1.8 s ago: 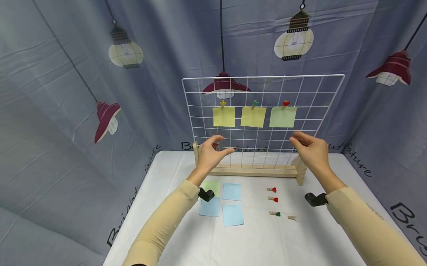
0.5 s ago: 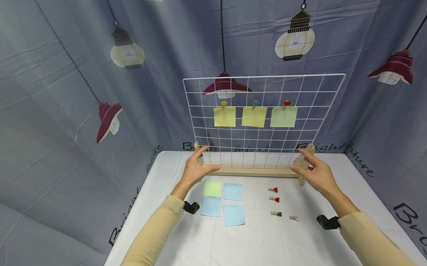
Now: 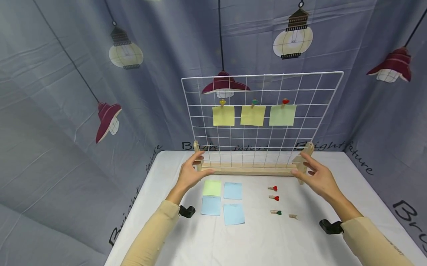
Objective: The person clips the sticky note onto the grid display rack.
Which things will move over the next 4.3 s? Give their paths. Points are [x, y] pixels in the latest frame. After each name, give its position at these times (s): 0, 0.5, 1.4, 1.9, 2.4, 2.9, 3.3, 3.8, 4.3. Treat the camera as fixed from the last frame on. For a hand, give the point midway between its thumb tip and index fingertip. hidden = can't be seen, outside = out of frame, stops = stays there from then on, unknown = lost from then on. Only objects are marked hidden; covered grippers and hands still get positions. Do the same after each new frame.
left hand: [215, 161] [213, 171] [212, 188] [212, 191] [212, 193] [211, 196] [211, 197] [210, 195] [210, 191]
right hand: [302, 162] [303, 165] [302, 168] [302, 170] [300, 172] [300, 175] [301, 177] [300, 180] [299, 185]

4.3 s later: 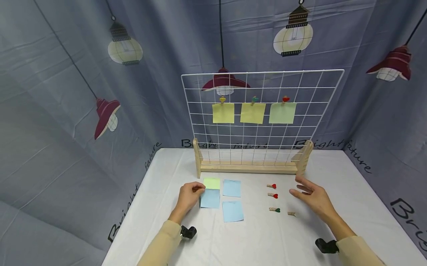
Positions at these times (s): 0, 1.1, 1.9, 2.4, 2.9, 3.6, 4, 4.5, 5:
light blue sticky note: [210, 198] [218, 186] [220, 182] [219, 181] [219, 180] [217, 180] [216, 179] [215, 177] [215, 174]
small wooden clip with pale tip: [292, 214] [292, 214] [292, 214] [292, 214] [291, 213] [290, 211] [289, 201] [286, 190] [281, 179]
left hand: [209, 189] [218, 176] [219, 173] [218, 172] [218, 171] [216, 172] [215, 170] [213, 168] [214, 166]
right hand: [298, 183] [297, 196] [299, 206] [299, 211] [300, 213] [299, 212] [296, 203] [292, 190] [287, 180]

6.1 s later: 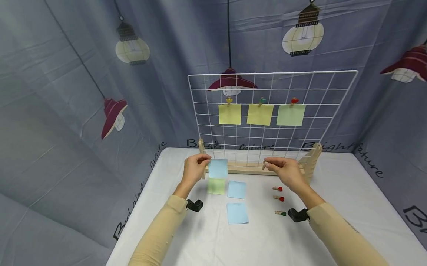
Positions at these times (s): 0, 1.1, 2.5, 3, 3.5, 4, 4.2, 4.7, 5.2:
light blue sticky note: [218, 168] [218, 154] [217, 146] stops
small wooden clip with pale tip: [264, 166] [241, 155] [222, 136] [219, 135] stops
left hand: [216, 159] [217, 146] [215, 137] stops
right hand: [271, 162] [248, 153] [228, 134] [225, 132] [224, 132] stops

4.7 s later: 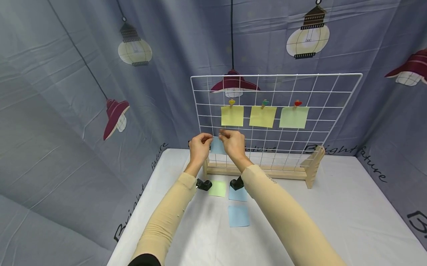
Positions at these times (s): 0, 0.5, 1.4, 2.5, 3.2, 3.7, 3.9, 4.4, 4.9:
left hand: [218, 137] [218, 137] [219, 138] [223, 143] [224, 150] [224, 155] [225, 156] [228, 160] [230, 163]
right hand: [224, 132] [224, 133] [225, 134] [234, 142] [242, 151] [254, 156] [259, 159] [270, 163] [281, 166]

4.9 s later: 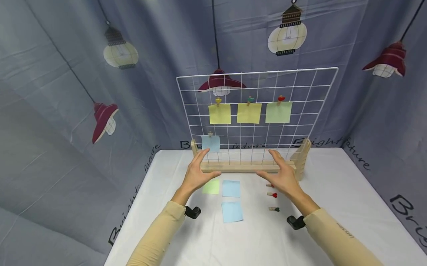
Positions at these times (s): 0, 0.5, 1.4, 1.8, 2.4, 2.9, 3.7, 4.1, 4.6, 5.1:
left hand: [220, 160] [219, 165] [213, 171] [211, 174] [211, 175] [211, 176] [211, 179] stops
right hand: [269, 161] [275, 165] [279, 173] [280, 177] [281, 180] [281, 185] [282, 188] [283, 190] [281, 194] [282, 200]

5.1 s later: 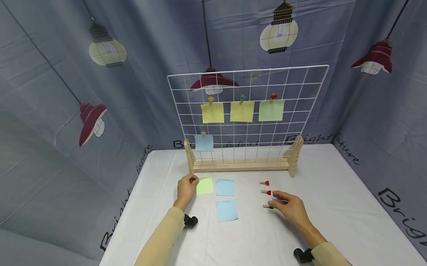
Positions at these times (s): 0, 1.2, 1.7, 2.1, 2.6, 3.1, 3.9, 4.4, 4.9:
light green sticky note: [204, 185] [204, 182] [206, 182] [206, 182] [206, 181] [208, 179] [211, 176] [212, 173] [216, 171]
wooden clip with green heart: [268, 207] [268, 208] [270, 204] [270, 194] [269, 187] [267, 181] [264, 172] [261, 169] [258, 163]
left hand: [204, 180] [202, 175] [205, 175] [205, 175] [205, 174] [207, 172] [210, 168] [210, 166] [215, 163]
right hand: [276, 197] [277, 209] [277, 204] [276, 195] [274, 186] [273, 180] [270, 170] [267, 166] [265, 160]

